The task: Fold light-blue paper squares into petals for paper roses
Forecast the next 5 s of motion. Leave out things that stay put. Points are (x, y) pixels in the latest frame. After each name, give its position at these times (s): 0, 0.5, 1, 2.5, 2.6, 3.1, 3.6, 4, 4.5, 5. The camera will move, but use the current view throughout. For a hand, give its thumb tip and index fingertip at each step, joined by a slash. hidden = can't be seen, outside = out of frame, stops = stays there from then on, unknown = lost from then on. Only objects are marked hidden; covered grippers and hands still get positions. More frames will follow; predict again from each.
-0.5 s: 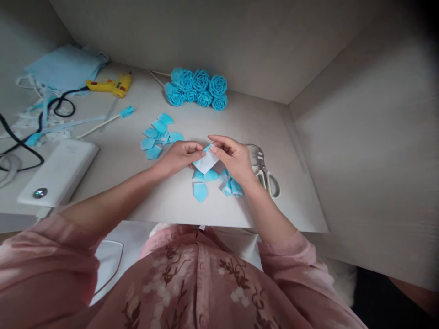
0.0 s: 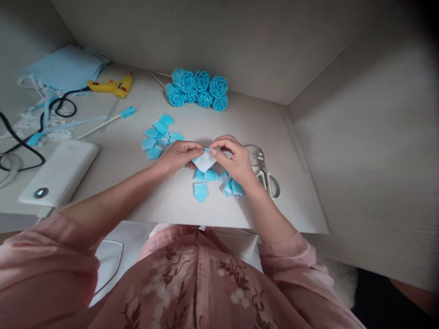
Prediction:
light-blue and white paper petal: (204, 160) (203, 159) (205, 156) (212, 150) (212, 151) (213, 151) (210, 153) (210, 151) (209, 149) (205, 144)
left hand: (206, 152)/(204, 157) (207, 150)/(205, 153) (206, 148)/(206, 151) (205, 155)/(204, 147) (203, 153)/(205, 150) (208, 154)/(209, 155) (207, 157)/(208, 140) (202, 143)/(205, 139) (206, 149)/(201, 154) (204, 141)/(198, 149)
right hand: (211, 151)/(209, 150) (213, 153)/(208, 152) (209, 150)/(208, 134) (214, 146)/(213, 132) (214, 147)/(212, 132) (211, 149)/(210, 134) (209, 151)/(207, 136) (211, 148)/(211, 132) (218, 144)/(219, 122) (205, 157)/(201, 147)

